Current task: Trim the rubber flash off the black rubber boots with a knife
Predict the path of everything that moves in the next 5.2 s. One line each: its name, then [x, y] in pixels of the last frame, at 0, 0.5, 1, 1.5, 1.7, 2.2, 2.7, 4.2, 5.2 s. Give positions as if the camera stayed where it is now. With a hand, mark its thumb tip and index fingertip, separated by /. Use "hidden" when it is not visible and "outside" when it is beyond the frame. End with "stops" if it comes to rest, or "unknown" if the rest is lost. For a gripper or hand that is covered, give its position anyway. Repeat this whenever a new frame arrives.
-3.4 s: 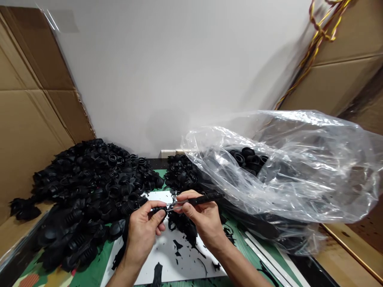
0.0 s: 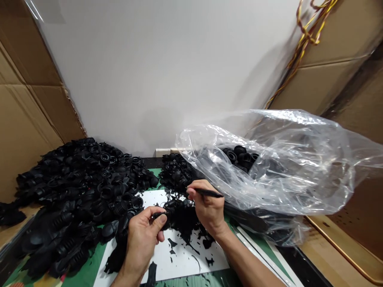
black-handled trimming knife: [204, 192] [190, 190] [175, 198] [175, 196] [177, 198] [234, 156] [248, 163] [185, 199] [193, 190]
black ribbed rubber boot: [160, 218] [157, 213] [163, 210] [163, 208] [164, 210] [224, 153] hidden hidden hidden
left hand: [167, 212]/[164, 212] [165, 211]/[162, 206] [169, 213]/[164, 202] [168, 212]/[165, 200] [167, 213]/[163, 203] [158, 201]/[150, 191] [163, 204]/[159, 196] [139, 206]/[150, 211] [167, 206]/[162, 215]
right hand: [188, 191]/[186, 194] [180, 193]/[179, 200] [167, 206]/[175, 213] [168, 206]/[174, 211] [170, 208]/[175, 213] [227, 159]/[222, 163] [238, 166]/[233, 162] [178, 206]/[184, 211] [179, 194]/[179, 202]

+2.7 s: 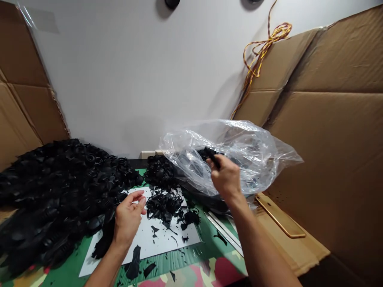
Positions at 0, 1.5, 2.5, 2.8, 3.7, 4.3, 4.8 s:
black-handled trimming knife: [214, 160] [167, 192] [173, 184] [161, 189] [168, 191] [177, 182] [154, 199]
left hand: [148, 197]/[144, 192] [125, 203]/[136, 208] [151, 197]/[147, 206] [149, 196]/[148, 202] [146, 197]/[142, 205] [145, 196]/[144, 206] [143, 194]/[143, 198]
right hand: [207, 163]/[204, 160] [161, 199]/[166, 202] [162, 188]/[162, 194] [156, 190]/[156, 197] [156, 191]/[156, 192] [168, 181]/[168, 185] [151, 199]/[150, 199]

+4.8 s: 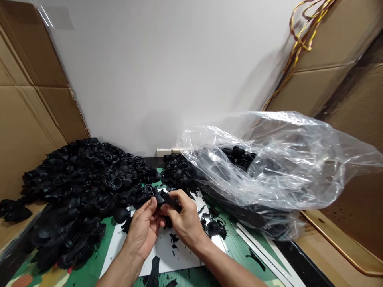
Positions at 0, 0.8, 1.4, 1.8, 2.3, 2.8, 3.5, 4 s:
black-handled trimming knife: [172, 203] [177, 198] [191, 189] [191, 188] [176, 204] [208, 176] [185, 201] [185, 201]
black ribbed rubber boot: [160, 201] [167, 214] [167, 207] [159, 205] [164, 206] [198, 251] [166, 212] [168, 210]
left hand: [160, 198]/[160, 201] [168, 214]/[171, 211] [172, 213]/[166, 199] [156, 192]/[158, 195] [164, 195]/[165, 207] [188, 219]/[179, 234] [163, 203]/[168, 210] [172, 215]/[167, 200]
right hand: [169, 203]/[168, 203] [173, 203]/[172, 212] [187, 188]/[187, 196] [184, 190]/[182, 196] [171, 201]/[167, 206] [194, 181]/[192, 189] [175, 203]/[174, 208] [173, 207]/[173, 213]

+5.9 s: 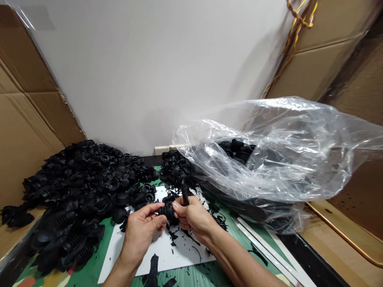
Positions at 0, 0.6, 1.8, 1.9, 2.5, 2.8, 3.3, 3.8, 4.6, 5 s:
black-handled trimming knife: [185, 197] [169, 208] [182, 198] [182, 198] [181, 196] [181, 198] [196, 190] [174, 211] [187, 196] [180, 203]
black ribbed rubber boot: [168, 211] [156, 210] [162, 209] [162, 209] [155, 203] [159, 206] [159, 207] [158, 207] [154, 204] [155, 205]
left hand: [167, 214]/[165, 206] [156, 201]/[159, 213] [164, 214]/[161, 202] [164, 214]/[161, 202] [155, 205]/[158, 194] [157, 207]/[160, 195] [157, 207]/[161, 198] [157, 206]/[160, 196] [154, 205]/[152, 195] [157, 207]/[154, 196]
right hand: [169, 204]/[179, 212] [165, 214]/[164, 215] [167, 207]/[173, 210] [167, 207]/[173, 210] [169, 202]/[169, 207] [169, 203]/[170, 209] [188, 184]/[179, 193] [172, 213]/[160, 209] [170, 199]/[174, 207] [166, 211]/[160, 206]

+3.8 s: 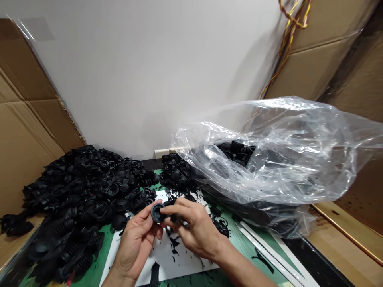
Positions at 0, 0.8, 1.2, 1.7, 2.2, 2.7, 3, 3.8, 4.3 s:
black-handled trimming knife: [174, 217] [187, 201] [180, 208] [183, 202] [183, 203] [179, 204] [184, 199] [193, 201] [189, 199]
left hand: [157, 213]/[159, 202] [153, 211]/[151, 200] [157, 214]/[154, 201] [161, 216]/[159, 203] [159, 215]/[157, 202] [161, 217]/[159, 203] [157, 213]/[158, 201] [160, 215]/[157, 205] [162, 216]/[161, 207]
right hand: [172, 219]/[160, 215] [170, 205]/[174, 213] [166, 217]/[160, 211] [170, 210]/[178, 216] [167, 210]/[170, 213] [166, 213]/[175, 218] [170, 204]/[180, 208] [175, 201]/[178, 207] [172, 208]/[176, 205]

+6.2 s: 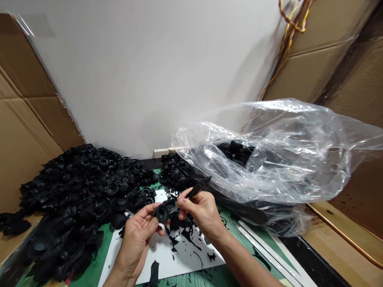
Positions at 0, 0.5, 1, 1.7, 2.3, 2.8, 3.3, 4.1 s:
black-handled trimming knife: [192, 194] [193, 191] [187, 191] [185, 193] [247, 143] [264, 150] [199, 177] [196, 183]
black ribbed rubber boot: [162, 213] [161, 214] [166, 214] [169, 210] hidden hidden hidden hidden
black ribbed rubber boot: hidden hidden hidden hidden hidden hidden [144, 205] [144, 218]
left hand: [162, 215]/[162, 206] [161, 216]/[162, 201] [164, 220]/[160, 206] [153, 216]/[153, 208] [154, 259]/[162, 269] [156, 211]/[162, 213] [136, 215]/[139, 219] [139, 200]/[139, 206]
right hand: [177, 197]/[181, 202] [184, 190]/[181, 199] [180, 197]/[176, 202] [171, 207]/[172, 204] [249, 151]/[244, 146] [251, 157]/[250, 159] [188, 188]/[188, 194] [188, 182]/[186, 187]

